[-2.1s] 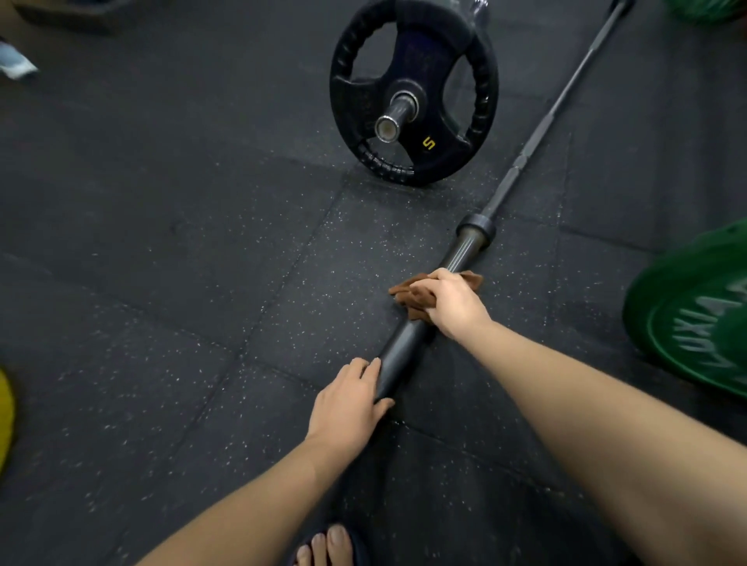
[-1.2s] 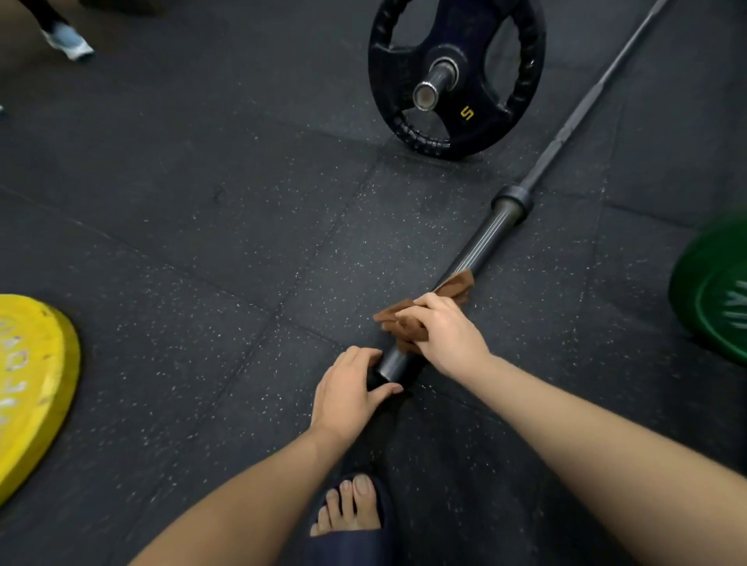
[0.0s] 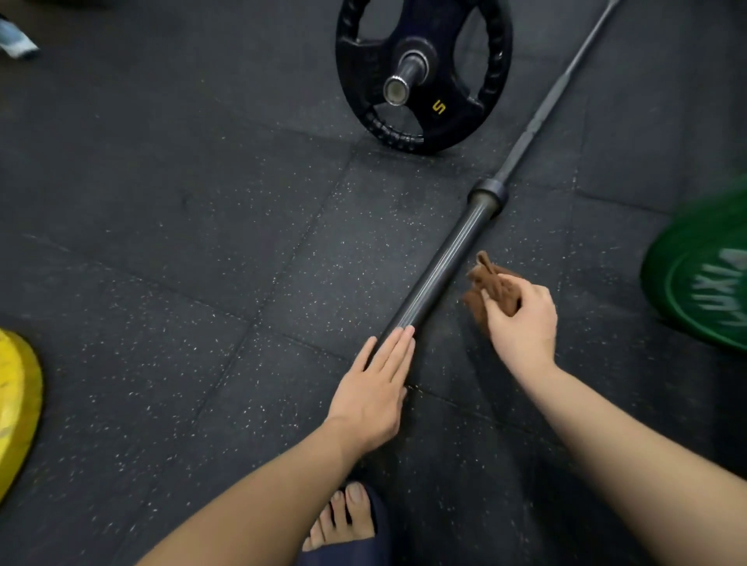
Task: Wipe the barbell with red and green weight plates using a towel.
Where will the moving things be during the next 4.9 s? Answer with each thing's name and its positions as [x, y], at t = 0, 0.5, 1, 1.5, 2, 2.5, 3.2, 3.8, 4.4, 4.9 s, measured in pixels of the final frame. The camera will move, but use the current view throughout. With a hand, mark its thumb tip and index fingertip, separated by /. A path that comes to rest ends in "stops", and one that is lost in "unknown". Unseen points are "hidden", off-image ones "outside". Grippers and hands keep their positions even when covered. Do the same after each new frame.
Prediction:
brown towel: [493, 291] [485, 264] [434, 194] [405, 225] [357, 293] [342, 321] [497, 334] outside outside outside
bare black barbell: [538, 120] [515, 109] [468, 102] [527, 123] stops
left hand: [405, 388]/[412, 338] [373, 351]/[356, 299] [353, 322]/[333, 289] [352, 321]/[333, 290] [354, 343]/[335, 304] [324, 352]/[332, 322] [391, 309]/[389, 333] outside outside outside
right hand: [486, 292]/[492, 279] [480, 259]/[487, 251] [431, 193]/[430, 186] [412, 237]/[392, 231] [363, 319]/[342, 300] [336, 340]/[323, 325] [477, 314]/[486, 320] outside outside outside

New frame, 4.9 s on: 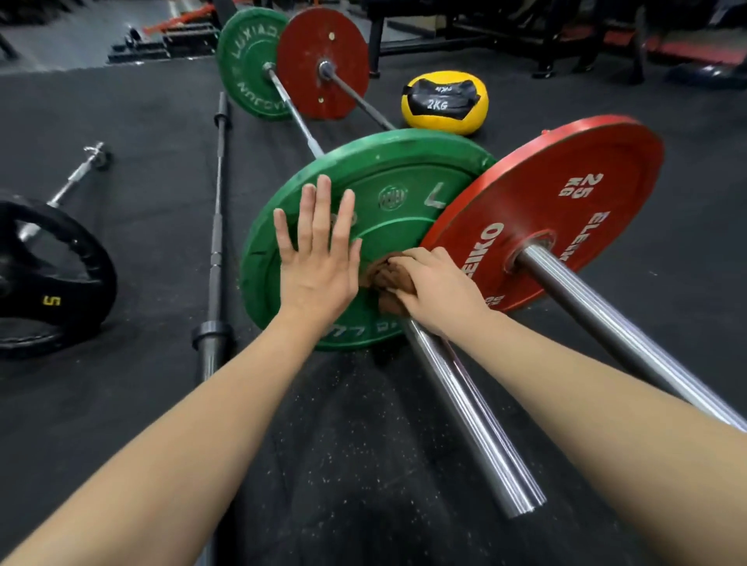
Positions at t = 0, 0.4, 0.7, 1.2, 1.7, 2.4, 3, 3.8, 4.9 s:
brown towel: [391, 281] [404, 297] [389, 288] [407, 331] [432, 353] [460, 394] [498, 450] [511, 355] [374, 301]
left hand: [353, 239]/[336, 194] [346, 241]/[323, 195] [342, 241]/[315, 195] [344, 242]/[310, 194] [353, 307]/[381, 259] [402, 320]/[396, 285] [427, 309]/[397, 283] [428, 303]/[396, 317] [365, 316]/[374, 316]
right hand: [391, 287]/[392, 261] [399, 297]/[411, 293] [387, 287]/[391, 281] [404, 338]/[398, 320] [431, 359]/[419, 337] [455, 408]/[446, 377] [488, 477]/[491, 437] [506, 328]/[508, 326] [368, 291]/[365, 290]

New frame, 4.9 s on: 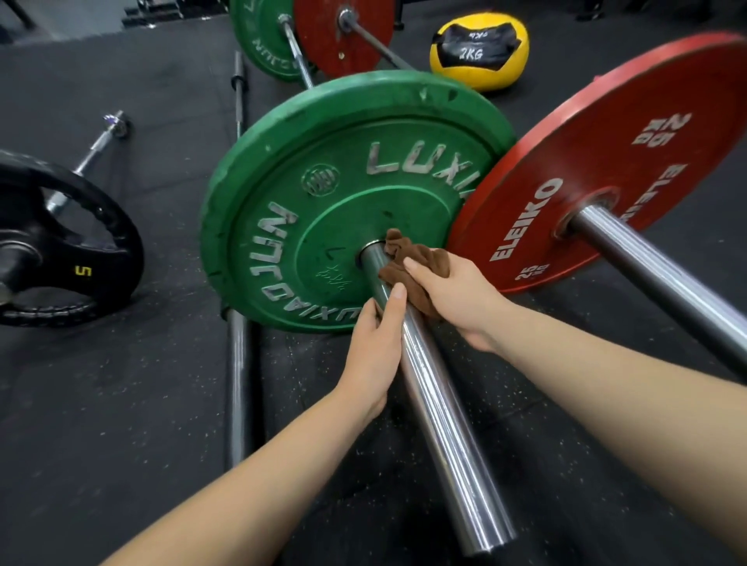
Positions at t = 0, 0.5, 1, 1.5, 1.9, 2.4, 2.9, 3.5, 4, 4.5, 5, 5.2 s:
brown towel: [412, 268] [442, 317] [472, 358] [510, 397] [551, 472] [424, 304] [376, 284] [388, 281] [394, 295] [392, 306] [400, 320] [417, 336]
left hand: [404, 285]/[412, 285] [407, 286]/[415, 293] [420, 278]/[418, 291] [429, 277]/[425, 289] [429, 279]/[426, 295] [385, 253]/[441, 271] [378, 259]/[367, 262] [396, 268]/[390, 264] [406, 281]/[397, 275] [408, 288]/[392, 283] [415, 306]/[399, 297] [428, 327]/[412, 311]
right hand: [406, 257]/[402, 256] [432, 301]/[423, 300] [461, 337]/[450, 338] [494, 374]/[485, 373] [523, 443]/[533, 462] [404, 289]/[425, 260] [399, 337]/[443, 274] [440, 306]/[434, 273] [446, 302]/[426, 280] [439, 302]/[433, 278] [422, 332]/[427, 296] [434, 315]/[428, 288]

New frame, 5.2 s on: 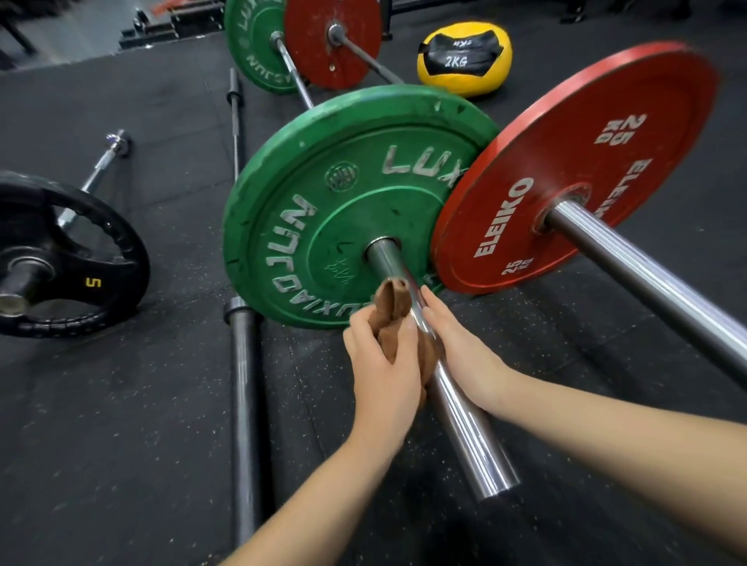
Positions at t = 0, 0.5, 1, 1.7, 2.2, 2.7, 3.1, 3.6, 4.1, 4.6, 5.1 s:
brown towel: [402, 324] [427, 341] [460, 359] [410, 309] [407, 289] [408, 309] [398, 279] [403, 286] [404, 294] [416, 326] [414, 318]
left hand: [411, 316]/[396, 302] [441, 340]/[427, 328] [479, 367]/[460, 350] [404, 297]/[406, 294] [408, 291]/[408, 268] [403, 287]/[404, 262] [434, 250]/[399, 247] [439, 268]/[399, 241] [432, 272]/[405, 242] [437, 284]/[408, 250] [440, 298]/[407, 268]
right hand: [417, 306]/[413, 282] [447, 302]/[418, 308] [493, 328]/[454, 333] [480, 328]/[483, 316] [469, 312]/[468, 298] [461, 315]/[462, 298] [458, 315]/[460, 296] [450, 315]/[455, 295] [442, 331]/[454, 295] [444, 337]/[457, 294] [439, 340]/[451, 300]

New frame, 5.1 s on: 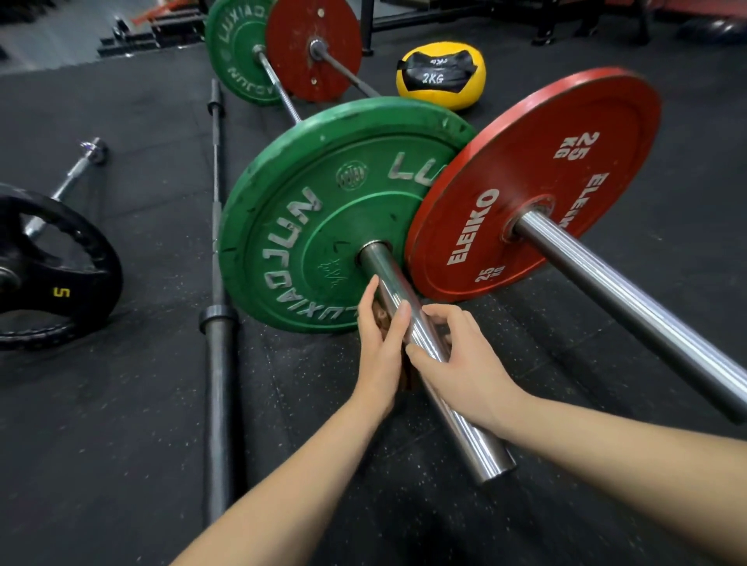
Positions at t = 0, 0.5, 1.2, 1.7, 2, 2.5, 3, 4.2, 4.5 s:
brown towel: [388, 324] [392, 342] [400, 345] [413, 370] [431, 400] [462, 460] [445, 290] [624, 254] [625, 248]
left hand: [412, 304]/[381, 276] [416, 316]/[386, 283] [425, 311]/[385, 272] [437, 327]/[390, 283] [465, 369]/[411, 315] [484, 403]/[415, 342] [467, 234]/[406, 199] [562, 112]/[528, 104] [557, 120]/[532, 102]
right hand: [411, 344]/[422, 305] [410, 345]/[420, 309] [440, 348]/[439, 314] [473, 343]/[444, 338] [478, 347]/[447, 341] [498, 347]/[458, 359] [489, 255]/[467, 270] [621, 260]/[638, 247] [623, 258]/[637, 244]

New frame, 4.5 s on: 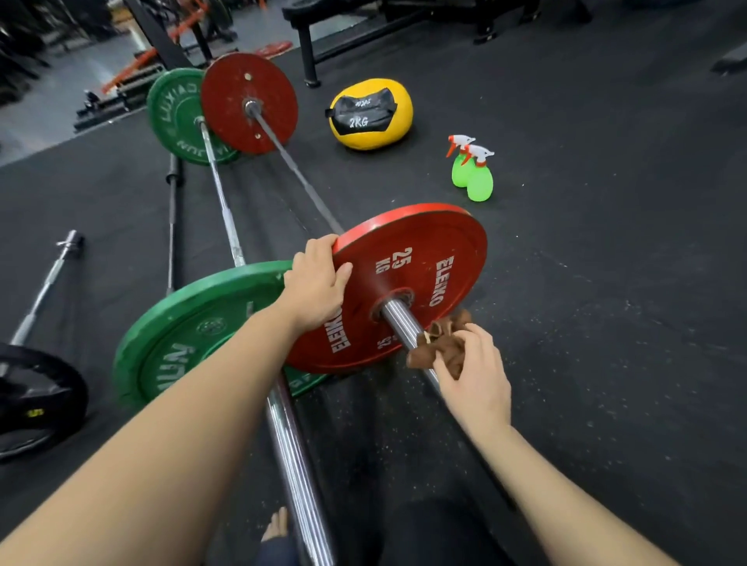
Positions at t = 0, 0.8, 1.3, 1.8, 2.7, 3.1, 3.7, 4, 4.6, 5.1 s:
brown towel: [441, 347] [384, 311] [398, 320] [407, 333] [412, 340] [420, 353] [426, 360] [433, 366] [464, 411] [476, 423]
left hand: [349, 264]/[336, 242] [340, 280]/[333, 239] [338, 280]/[331, 239] [344, 273]/[331, 244] [354, 271]/[333, 243] [350, 265]/[335, 245] [336, 253]/[332, 243] stops
right hand: [436, 358]/[454, 339] [383, 304]/[405, 292] [387, 323]/[409, 309] [397, 342]/[413, 322] [397, 344]/[416, 328] [405, 355]/[423, 343] [412, 365]/[429, 356] [417, 369]/[433, 361] [447, 414]/[460, 408] [459, 425]/[478, 425]

